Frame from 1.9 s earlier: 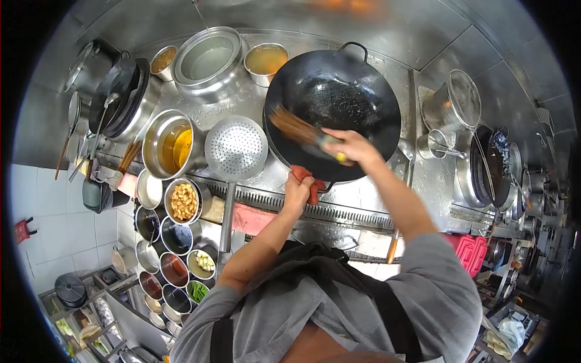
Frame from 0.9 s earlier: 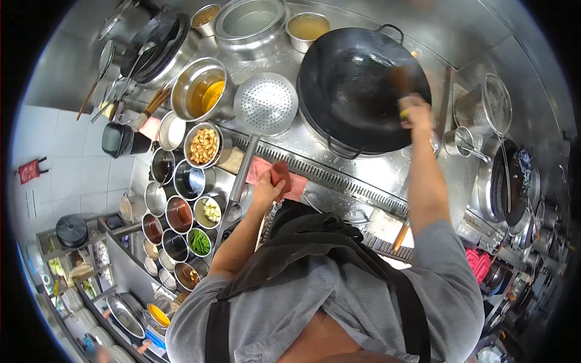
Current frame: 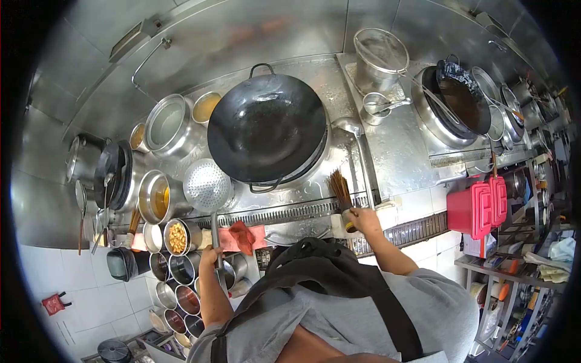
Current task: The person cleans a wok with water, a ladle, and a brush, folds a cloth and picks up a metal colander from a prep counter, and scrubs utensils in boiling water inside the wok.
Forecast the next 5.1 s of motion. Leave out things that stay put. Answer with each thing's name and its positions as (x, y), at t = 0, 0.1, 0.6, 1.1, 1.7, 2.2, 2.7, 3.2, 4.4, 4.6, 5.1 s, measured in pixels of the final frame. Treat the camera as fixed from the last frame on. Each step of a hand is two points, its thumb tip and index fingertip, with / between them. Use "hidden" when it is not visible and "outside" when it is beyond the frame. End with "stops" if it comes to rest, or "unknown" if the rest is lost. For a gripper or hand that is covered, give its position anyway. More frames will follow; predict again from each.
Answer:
perforated steel skimmer: (207, 186) (206, 185) (200, 185) (201, 142) (266, 127) (258, 116) stops
wire mesh strainer: (381, 50) (381, 50) (382, 51) (301, 65) (269, 136) stops
steel ladle with wooden handle: (361, 168) (361, 168) (361, 168) (361, 168) (362, 166) (365, 129) (187, 141) (156, 149) (149, 144) (157, 145) (152, 146)
left hand: (221, 249)/(220, 248) (222, 249)/(221, 248) (229, 249)/(229, 250) (242, 234)/(239, 231) (288, 188)/(285, 192) (308, 220)/(304, 203) (194, 195)/(191, 187) (152, 165)/(149, 168) (151, 168)/(151, 168) (154, 153)/(151, 155) (126, 180)/(138, 175)
right hand: (350, 215)/(355, 206) (362, 208)/(365, 209) (444, 110)/(450, 97) (360, 156)/(360, 145) (369, 218)/(376, 209) (371, 190)/(370, 178) (338, 195)/(341, 181) (386, 265)/(391, 263) (389, 268)/(393, 267) (387, 272)/(390, 271) (382, 256)/(386, 255)

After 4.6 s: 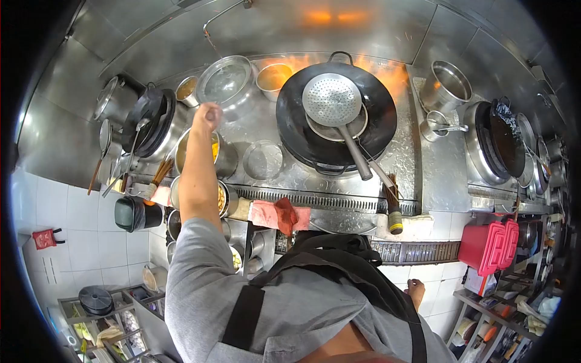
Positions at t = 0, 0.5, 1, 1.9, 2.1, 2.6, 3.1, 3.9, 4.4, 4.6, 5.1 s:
steel ladle with wooden handle: (213, 100) (220, 96) (228, 109) (226, 99) (237, 103) (208, 101) (222, 96) (210, 97) (203, 58) (204, 84) (213, 87)
left hand: (215, 105)/(211, 107) (192, 120)/(208, 119) (208, 152)/(214, 145) (194, 126)/(208, 124) (204, 133)/(221, 129) (211, 113)/(210, 115) (191, 120)/(206, 117) (213, 105)/(211, 106) (196, 81)/(197, 83) (199, 98)/(199, 98) (209, 93)/(204, 96)
right hand: (410, 281)/(412, 281) (409, 265)/(411, 265) (409, 269)/(410, 269) (404, 270)/(405, 272) (405, 262)/(406, 263) (399, 280)/(402, 279) (402, 269)/(405, 269) (400, 279)/(401, 279) (394, 270)/(396, 271) (396, 271)/(398, 272) (400, 279)/(403, 279)

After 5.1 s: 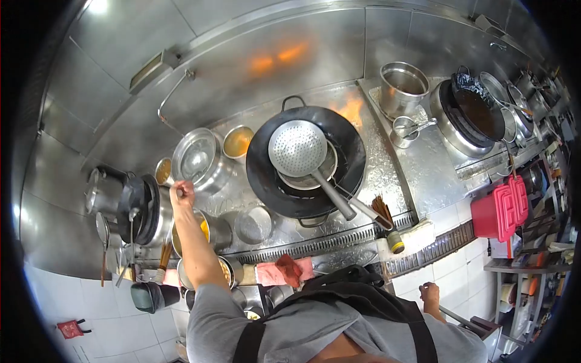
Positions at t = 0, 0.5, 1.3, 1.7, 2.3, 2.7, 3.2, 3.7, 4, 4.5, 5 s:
bamboo wok brush: (388, 225) (388, 225) (388, 225) (386, 222) (380, 136) (395, 195) (403, 176) (403, 180) (396, 186) (296, 239) (278, 246)
steel ladle with wooden handle: (184, 172) (208, 61) (197, 169) (188, 147) (205, 200) (216, 229) (245, 235) (247, 252) (235, 259) (219, 277) (214, 279)
left hand: (181, 180)/(178, 184) (197, 76)/(193, 80) (199, 178)/(197, 179) (178, 149)/(176, 151) (208, 244)/(202, 235) (225, 283)/(215, 269) (250, 288)/(241, 274) (254, 304)/(244, 290) (248, 304)/(235, 290) (231, 328)/(219, 310) (226, 326)/(217, 308)
right hand: (420, 288)/(423, 286) (435, 275)/(437, 275) (429, 291)/(431, 291) (390, 249)/(399, 231) (385, 144)/(387, 136) (417, 200)/(409, 189) (418, 192)/(416, 178) (419, 194)/(418, 178) (402, 205)/(403, 190) (316, 248)/(306, 234) (294, 248)/(281, 247)

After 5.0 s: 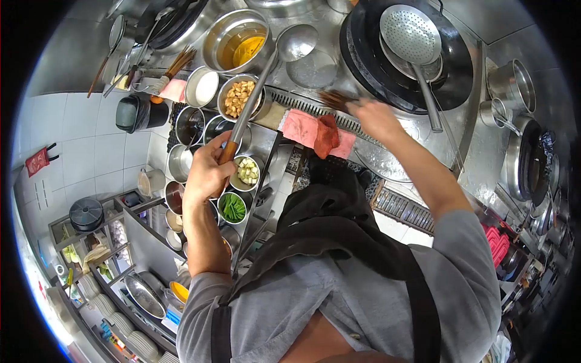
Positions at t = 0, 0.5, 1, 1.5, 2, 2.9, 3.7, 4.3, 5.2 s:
bamboo wok brush: (341, 103) (351, 116) (352, 82) (422, 160) (452, 169) (440, 167) stops
steel ladle with wooden handle: (256, 93) (262, 87) (275, 68) (267, 79) (415, 14) (479, 142) (451, 176) stops
white folded towel: (449, 197) (449, 197) (449, 197) (449, 197) (449, 197) (449, 197) (449, 198) (428, 190) (437, 189)
left hand: (233, 167)/(232, 136) (239, 178)/(234, 144) (258, 161)/(250, 122) (251, 166)/(243, 133) (409, 100)/(404, 52) (477, 183)/(479, 169) (429, 209)/(435, 196) (389, 196)/(395, 182) (322, 192)/(322, 185)
right hand: (365, 115)/(350, 104) (377, 134)/(365, 125) (392, 118)/(389, 91) (449, 179)/(443, 170) (463, 187)/(464, 183) (448, 200)/(455, 191) (459, 209)/(459, 209) (455, 176)/(453, 176) (466, 199)/(467, 197)

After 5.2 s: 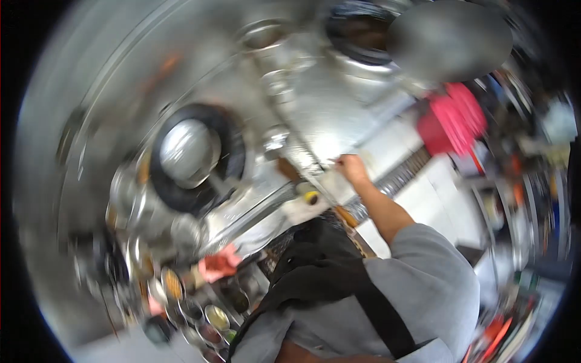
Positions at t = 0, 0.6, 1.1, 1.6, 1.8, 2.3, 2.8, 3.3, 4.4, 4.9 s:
left hand: (249, 292)/(248, 287) (297, 248)/(295, 244) (385, 230)/(385, 225) (416, 211)/(416, 207) (415, 206)/(415, 201) (383, 251)/(371, 258) (282, 251)/(281, 251) (285, 259)/(289, 257) (231, 256)/(232, 256) (334, 302)/(332, 301)
right hand: (340, 165)/(339, 163) (407, 300)/(406, 298) (460, 269)/(459, 268) (495, 323)/(495, 323) (487, 303)/(487, 302) (443, 258)/(442, 257) (396, 243)/(401, 244) (296, 260)/(293, 250) (302, 245)/(297, 242) (297, 273)/(291, 274)

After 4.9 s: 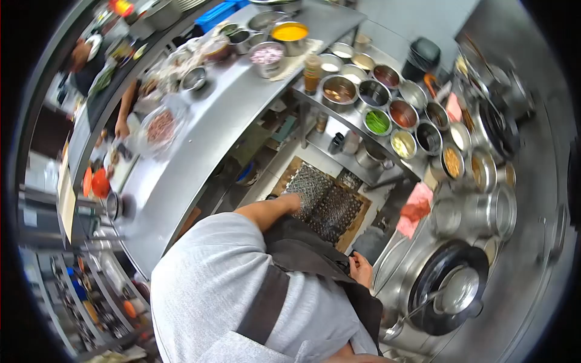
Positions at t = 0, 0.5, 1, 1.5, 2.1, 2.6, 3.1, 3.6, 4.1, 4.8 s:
left hand: (292, 209)/(294, 207) (227, 191)/(229, 192) (112, 198)/(111, 198) (166, 182)/(159, 176) (152, 160)/(154, 155) (100, 105)/(97, 102) stops
right hand: (352, 259)/(356, 253) (317, 233)/(320, 231) (270, 187)/(274, 185) (270, 211)/(275, 210) (281, 219)/(288, 219) (288, 206)/(297, 206) (295, 220)/(301, 217) (271, 189)/(278, 185) (284, 195)/(290, 187) (289, 211)/(289, 204)

